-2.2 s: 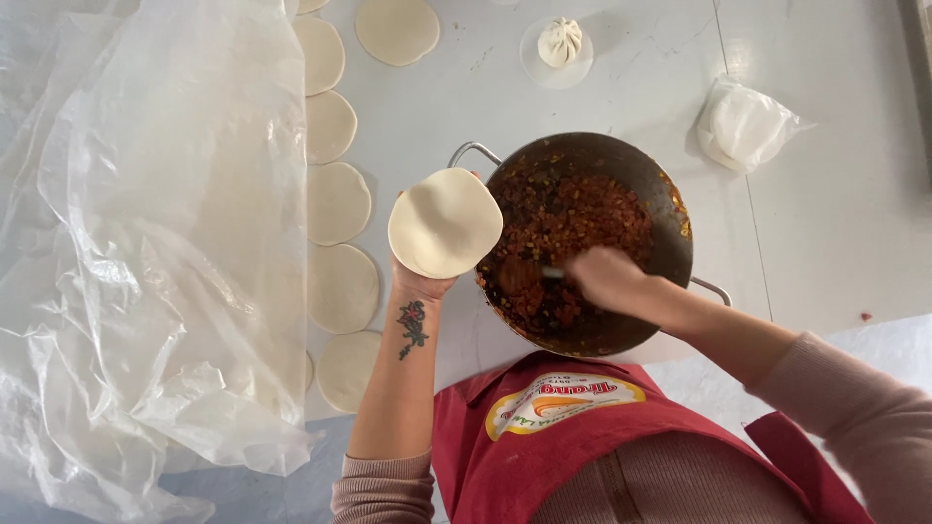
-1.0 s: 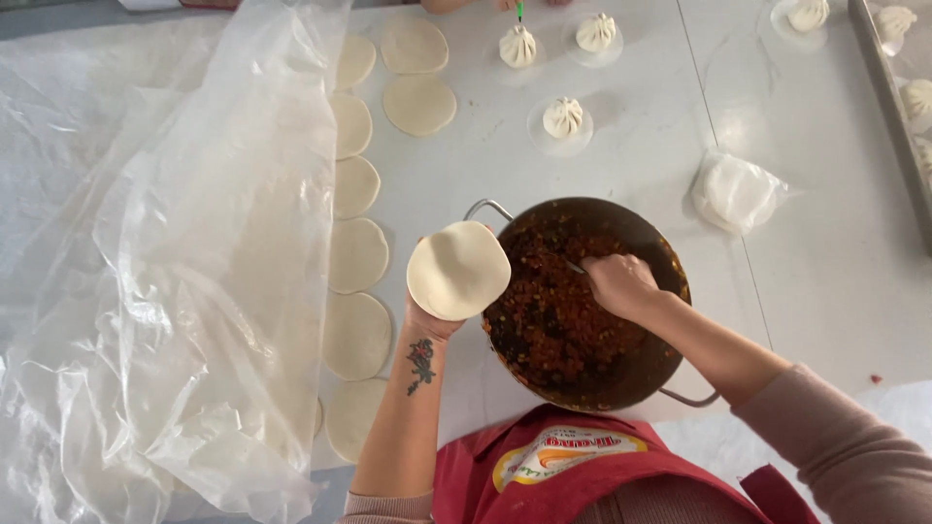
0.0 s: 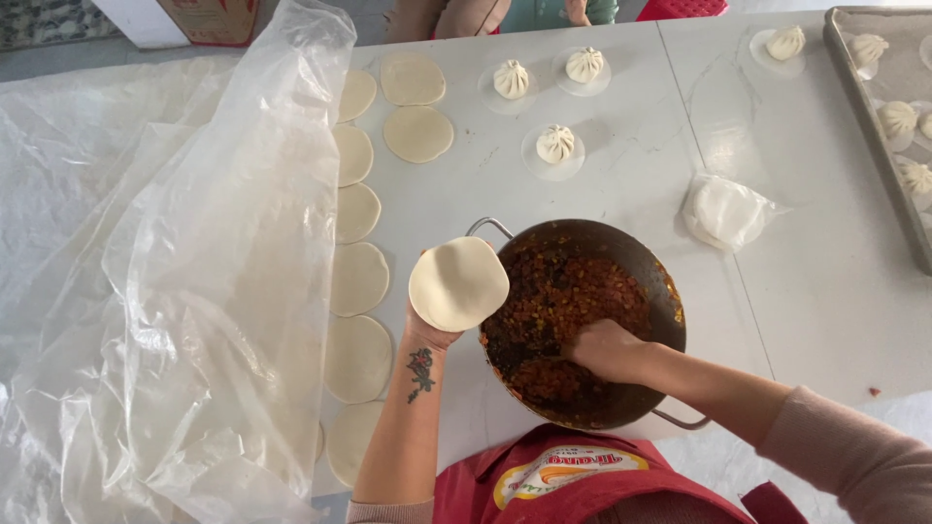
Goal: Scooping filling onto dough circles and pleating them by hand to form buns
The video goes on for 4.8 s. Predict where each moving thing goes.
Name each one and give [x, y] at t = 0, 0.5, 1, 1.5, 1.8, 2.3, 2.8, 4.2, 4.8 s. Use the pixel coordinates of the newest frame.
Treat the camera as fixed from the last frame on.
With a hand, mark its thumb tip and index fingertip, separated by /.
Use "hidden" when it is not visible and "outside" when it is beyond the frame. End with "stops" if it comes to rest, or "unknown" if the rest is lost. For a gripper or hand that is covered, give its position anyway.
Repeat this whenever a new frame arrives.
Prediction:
dough circle pleated into a bun: [459, 284] [459, 284] [460, 286] [459, 289] [459, 290] [459, 292] [459, 293] [429, 303] [556, 311]
metal spoon: [555, 360] [610, 288] [611, 321] [604, 345] [603, 369] [604, 366] [610, 334] [570, 340] [608, 303]
left hand: [424, 246]/[471, 235] [428, 250]/[476, 241] [429, 250]/[478, 243] [430, 254]/[478, 244] [428, 255]/[477, 247] [430, 257]/[478, 249] [427, 260]/[476, 251] [410, 277]/[448, 250] [518, 264]/[563, 253]
right hand: [592, 346]/[591, 351] [642, 310]/[643, 314] [641, 329]/[640, 335] [641, 346]/[633, 351] [633, 349]/[630, 358] [641, 347]/[637, 357] [641, 337]/[640, 343] [601, 350]/[599, 359] [661, 335]/[644, 321]

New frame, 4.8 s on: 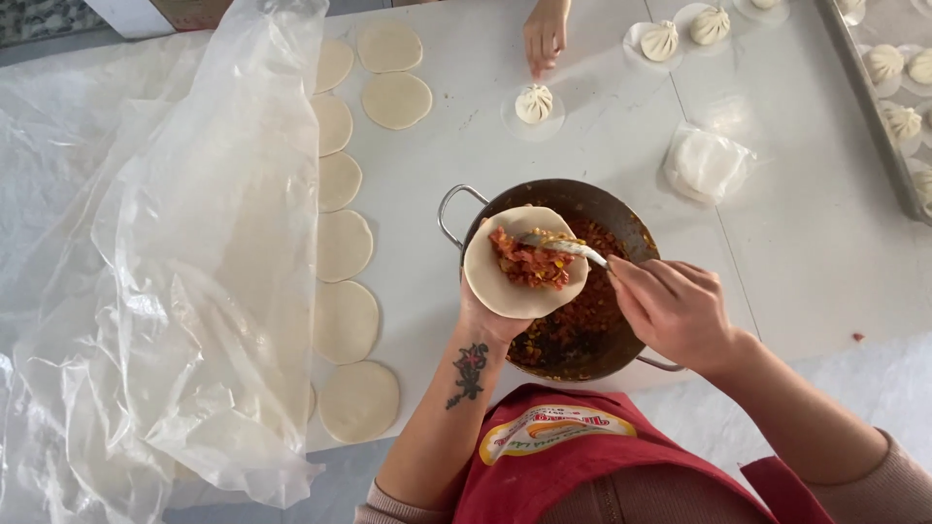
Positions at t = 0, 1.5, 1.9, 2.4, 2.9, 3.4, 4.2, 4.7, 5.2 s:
dough circle pleated into a bun: [524, 262] [535, 298] [543, 305] [550, 310] [551, 315] [548, 308] [536, 302] [511, 275] [516, 269]
left hand: [486, 218]/[530, 206] [496, 250]/[546, 259] [484, 267]/[541, 269] [482, 270]/[544, 272] [530, 282]/[550, 282] [528, 281]/[545, 269] [524, 273]/[542, 252] [514, 271]/[509, 241] [510, 261]/[501, 237]
right hand: [619, 274]/[602, 261] [570, 256]/[565, 251] [572, 279]/[570, 274] [580, 280]/[586, 276] [561, 285]/[566, 276] [561, 277]/[560, 273] [549, 267]/[541, 256] [539, 266]/[541, 262] [544, 257]/[547, 252]

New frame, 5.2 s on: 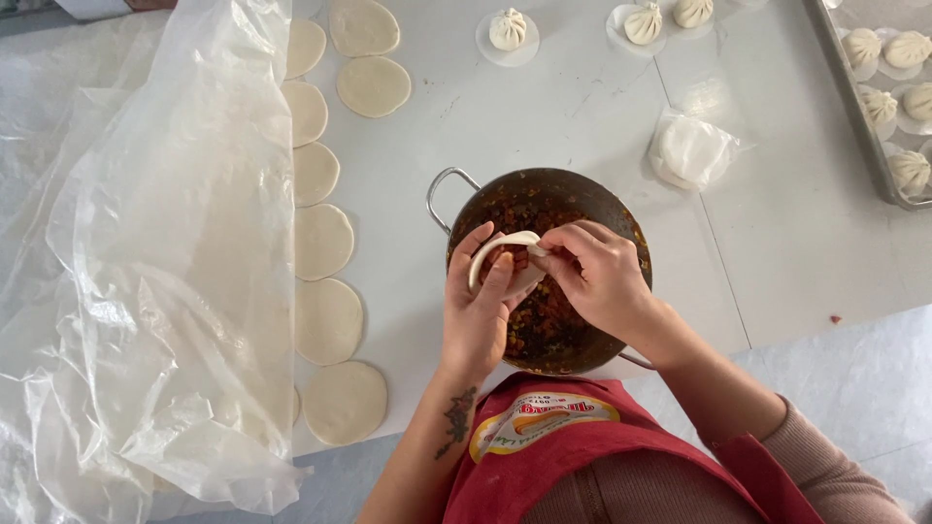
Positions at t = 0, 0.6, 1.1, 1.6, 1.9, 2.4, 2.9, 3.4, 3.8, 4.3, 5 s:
dough circle pleated into a bun: [508, 265] [517, 272] [527, 275] [528, 278] [518, 260] [517, 259] [527, 271] [566, 273] [557, 292] [545, 304] [549, 317]
left hand: [503, 257]/[492, 231] [508, 265]/[511, 234] [518, 262]/[537, 238] [517, 268]/[534, 241] [509, 258]/[501, 228] [510, 256]/[503, 220] [501, 238]/[522, 217] [524, 227]/[578, 238] [524, 228]/[582, 260] [515, 233]/[578, 266] [527, 247]/[586, 284]
right hand: [538, 252]/[541, 247] [536, 264]/[536, 253] [543, 266]/[533, 270] [538, 269]/[528, 272] [531, 261]/[531, 258] [536, 261]/[531, 253] [536, 278]/[534, 271] [578, 277]/[578, 262] [568, 296]/[568, 284] [556, 306]/[541, 288] [556, 330]/[553, 305]

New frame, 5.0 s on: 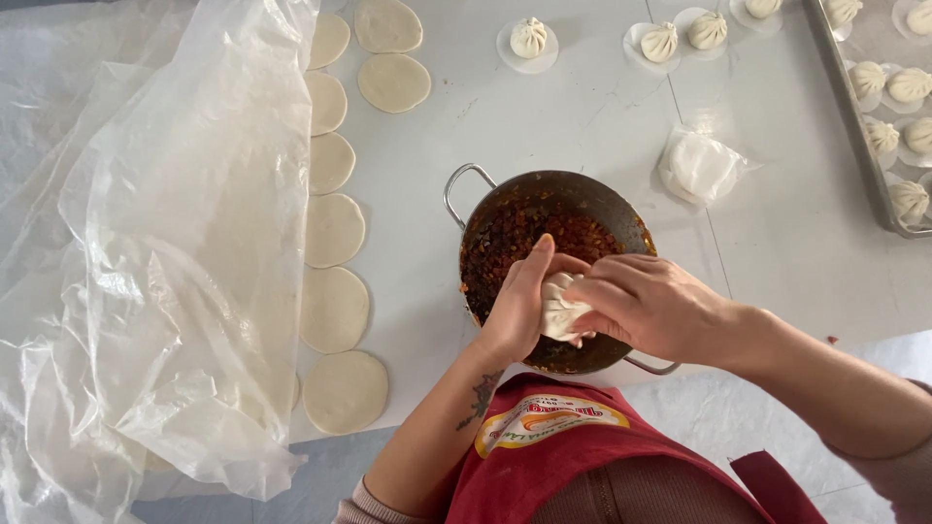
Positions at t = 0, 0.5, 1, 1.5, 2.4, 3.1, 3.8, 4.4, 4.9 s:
dough circle pleated into a bun: [564, 307] [563, 309] [582, 291] [587, 229] [556, 189] [595, 91] [606, 72] [624, 48] [624, 48]
round dough wrapper: [393, 82] [393, 82] [393, 82] [393, 82] [393, 82] [393, 82] [393, 82] [463, 47] [546, 207]
round paper liner: hidden hidden hidden hidden [688, 85] [615, 68] stops
left hand: [545, 237]/[600, 277] [550, 248]/[594, 277] [549, 234]/[594, 253] [542, 215]/[572, 231] [516, 189]/[544, 200] [520, 99]/[549, 107] [388, 108]/[391, 124] [444, 41]/[433, 22] [518, 200]/[531, 198]
right hand: [571, 319]/[568, 294] [572, 313]/[578, 305] [574, 296]/[590, 295] [579, 252]/[579, 238] [672, 119]/[671, 118] [567, 162]/[564, 100] [581, 109]/[620, 53] [610, 112]/[612, 94] [556, 157]/[557, 167]

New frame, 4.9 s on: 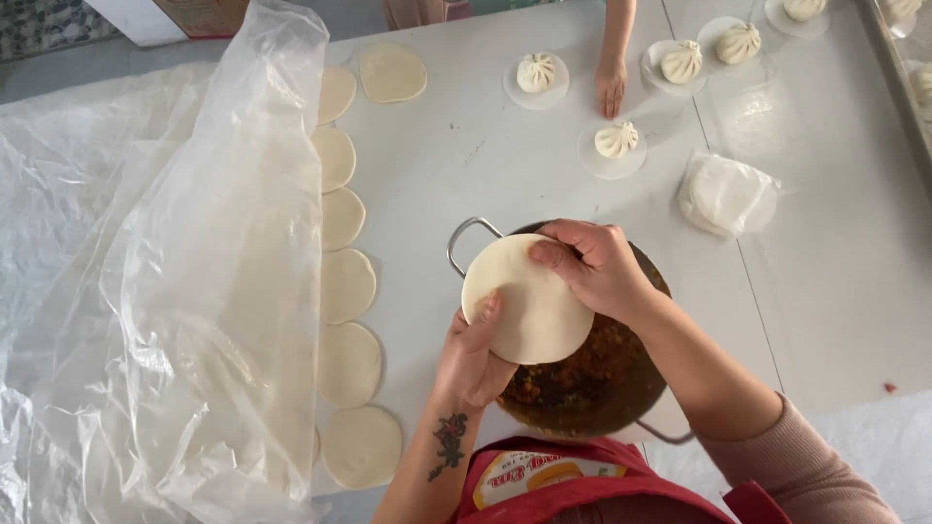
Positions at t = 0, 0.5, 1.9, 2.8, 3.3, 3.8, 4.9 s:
round dough wrapper: [527, 298] [480, 434] [447, 385] [536, 354] [549, 360] [548, 365] [486, 365]
metal spoon: hidden hidden [621, 350] [559, 367] [584, 342] [578, 368] [631, 395]
two-handled wok of filling: [568, 329] [568, 329] [573, 336] [582, 346] stops
left hand: [497, 292]/[511, 288] [457, 372]/[502, 381] [447, 339]/[483, 331] [516, 313]/[551, 297] [520, 313]/[552, 292] [523, 319]/[551, 299] [461, 344]/[484, 330]
right hand: [535, 247]/[539, 253] [557, 328]/[556, 321] [636, 356]/[632, 356] [590, 429]/[590, 411] [666, 397]/[655, 381] [629, 423]/[626, 411] [649, 366]/[643, 376]

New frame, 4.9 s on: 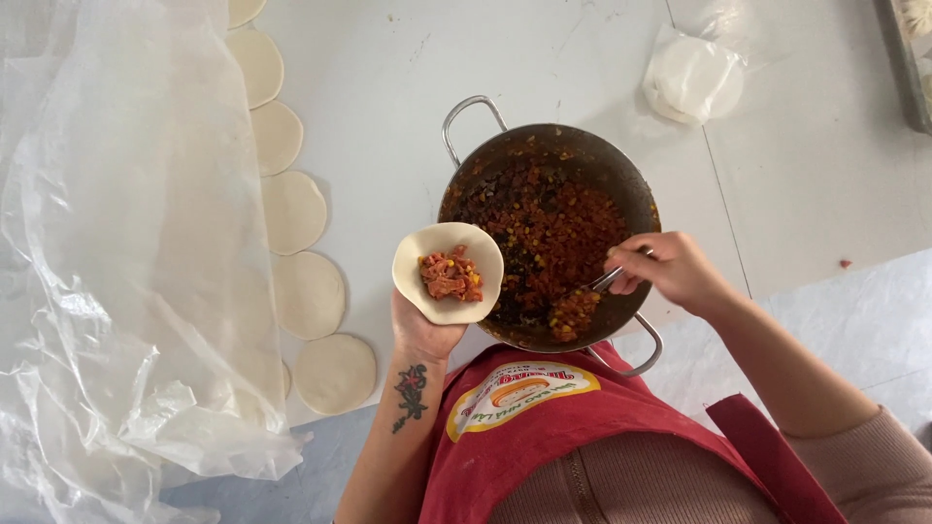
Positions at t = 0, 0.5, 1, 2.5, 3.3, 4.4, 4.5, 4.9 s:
round dough wrapper: [447, 272] [512, 246] [503, 240] [537, 278] [531, 270] [524, 259] [524, 264] [515, 247]
metal spoon: [597, 287] [588, 209] [613, 258] [591, 195] stops
left hand: [419, 253]/[443, 237] [486, 206]/[511, 186] [474, 211]/[514, 201] [508, 243]/[532, 227] [502, 240]/[524, 214] [505, 241]/[521, 215] [515, 247]/[532, 220] [506, 239]/[512, 206]
right hand: [615, 256]/[609, 268] [679, 233]/[652, 237] [615, 231]/[610, 248] [550, 244]/[553, 238] [548, 231]/[545, 231] [535, 239]/[529, 242] [535, 239]/[528, 243] [535, 244]/[535, 240]

